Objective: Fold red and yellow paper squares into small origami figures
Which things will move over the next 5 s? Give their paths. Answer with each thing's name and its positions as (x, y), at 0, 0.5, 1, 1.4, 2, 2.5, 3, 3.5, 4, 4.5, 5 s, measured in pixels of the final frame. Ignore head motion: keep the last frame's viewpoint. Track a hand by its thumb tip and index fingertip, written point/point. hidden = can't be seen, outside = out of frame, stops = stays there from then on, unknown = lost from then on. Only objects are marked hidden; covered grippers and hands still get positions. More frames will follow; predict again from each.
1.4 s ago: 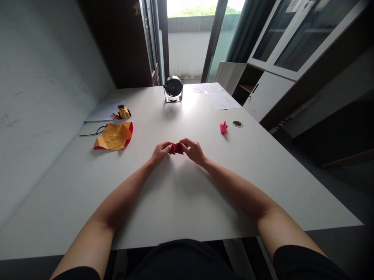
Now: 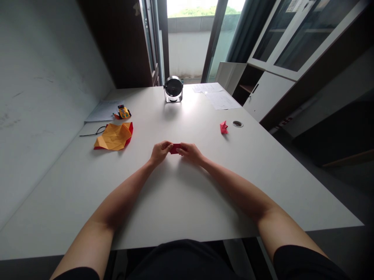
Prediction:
left hand: (174, 145)/(174, 147) (174, 147)/(175, 149) (176, 148)/(177, 148) (175, 149)/(176, 150) (173, 147)/(174, 147) (174, 148)/(176, 148) (172, 146)/(173, 146) (163, 139)/(164, 141) (167, 142)/(167, 143) (171, 145)/(171, 146) (172, 149)/(175, 149)
right hand: (177, 150)/(181, 153) (177, 148)/(181, 154) (179, 148)/(176, 149) (179, 146)/(181, 150) (179, 147)/(179, 148) (178, 148)/(178, 149) (180, 146)/(180, 148) (185, 143)/(185, 144) (178, 151)/(178, 142) (180, 147)/(180, 149) (178, 148)/(179, 150)

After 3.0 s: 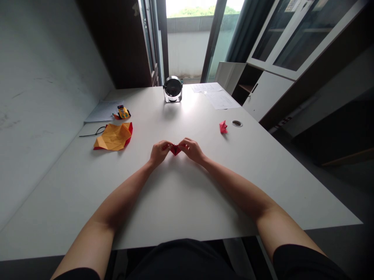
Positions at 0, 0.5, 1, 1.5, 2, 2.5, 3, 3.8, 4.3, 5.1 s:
left hand: (172, 146)/(173, 146) (163, 139)/(163, 141) (167, 142)/(167, 143) (171, 145)/(170, 146) (171, 149)/(174, 149) (173, 149)/(173, 152) (175, 148)/(177, 150) (178, 152)/(178, 156) (179, 151)/(176, 158) (172, 145)/(171, 145)
right hand: (180, 146)/(179, 148) (185, 143)/(185, 144) (178, 151)/(178, 142) (179, 147)/(180, 149) (178, 148)/(179, 150) (180, 150)/(181, 151) (182, 143)/(181, 144) (191, 134)/(194, 144) (182, 142)/(187, 149) (185, 140)/(189, 148)

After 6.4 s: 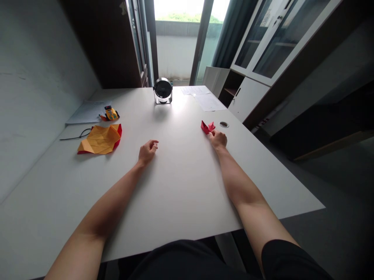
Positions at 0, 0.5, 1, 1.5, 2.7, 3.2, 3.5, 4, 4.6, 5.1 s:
red origami paper boat: (206, 128) (214, 129) stops
yellow paper square: (100, 140) (100, 140) (100, 140) (97, 138) (164, 150) (163, 151) (162, 152) (162, 150) (168, 152) (163, 151)
left hand: (156, 145)/(158, 143) (155, 146)/(158, 144) (137, 137)/(140, 136) (109, 146)/(112, 142) (163, 156)/(162, 144) (159, 153)/(159, 142) (155, 152)/(154, 145) (148, 144)/(148, 145) (162, 154)/(163, 147) (160, 154)/(160, 145)
right hand: (211, 133)/(211, 135) (218, 132)/(218, 133) (206, 131)/(206, 132) (172, 150)/(173, 153) (168, 153)/(166, 147) (168, 155)/(167, 143) (170, 155)/(168, 146) (175, 144)/(175, 145) (176, 145)/(175, 142) (166, 157)/(164, 146)

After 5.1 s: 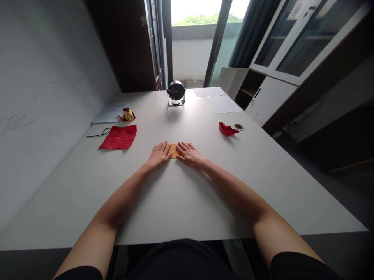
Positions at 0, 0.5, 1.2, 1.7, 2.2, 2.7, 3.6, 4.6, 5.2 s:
left hand: (171, 154)/(171, 145) (168, 152)/(165, 141) (169, 154)/(173, 144) (176, 164)/(179, 150) (173, 154)/(172, 147) (169, 156)/(173, 146) (160, 146)/(164, 146) (170, 155)/(176, 147) (174, 155)/(176, 154)
right hand: (176, 157)/(175, 147) (182, 150)/(179, 142) (179, 155)/(177, 146) (180, 151)/(177, 146) (184, 148)/(186, 140) (184, 150)/(182, 140) (182, 149)/(178, 151) (181, 150)/(183, 149) (178, 153)/(182, 144)

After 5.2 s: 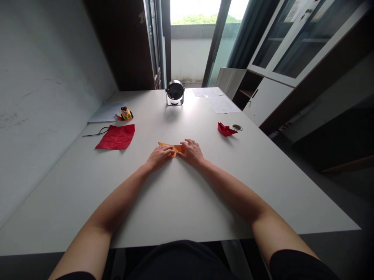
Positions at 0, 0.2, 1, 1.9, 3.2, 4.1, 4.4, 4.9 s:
yellow paper square: (174, 150) (175, 150) (175, 149) (175, 149) (168, 141) (170, 145) (172, 147) (176, 152)
left hand: (173, 155)/(175, 154) (173, 155)/(175, 154) (173, 157)/(175, 153) (173, 157)/(176, 155) (169, 149)/(169, 144) (169, 148)/(169, 146) (168, 148)/(169, 145) (171, 150)/(170, 142)
right hand: (177, 153)/(181, 144) (177, 153)/(181, 144) (189, 143)/(190, 140) (185, 147)/(182, 141) (184, 144)/(179, 140) (177, 153)/(173, 150) (177, 153)/(174, 151) (178, 150)/(181, 152)

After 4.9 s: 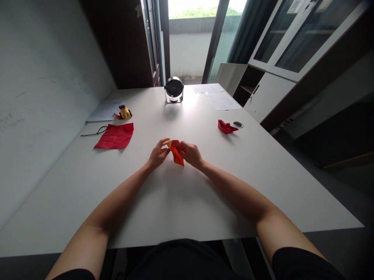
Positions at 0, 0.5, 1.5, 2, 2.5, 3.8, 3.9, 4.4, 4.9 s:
left hand: (170, 149)/(170, 141) (175, 151)/(170, 138) (166, 147)/(169, 144) (169, 152)/(172, 148) (171, 154)/(172, 144) (168, 153)/(173, 144) (169, 153)/(175, 148) stops
right hand: (178, 149)/(181, 151) (181, 147)/(181, 147) (181, 145)/(179, 144) (179, 152)/(175, 149) (178, 153)/(173, 148) (179, 150)/(181, 149) (179, 150)/(181, 148) (180, 149)/(183, 146) (186, 143)/(187, 145)

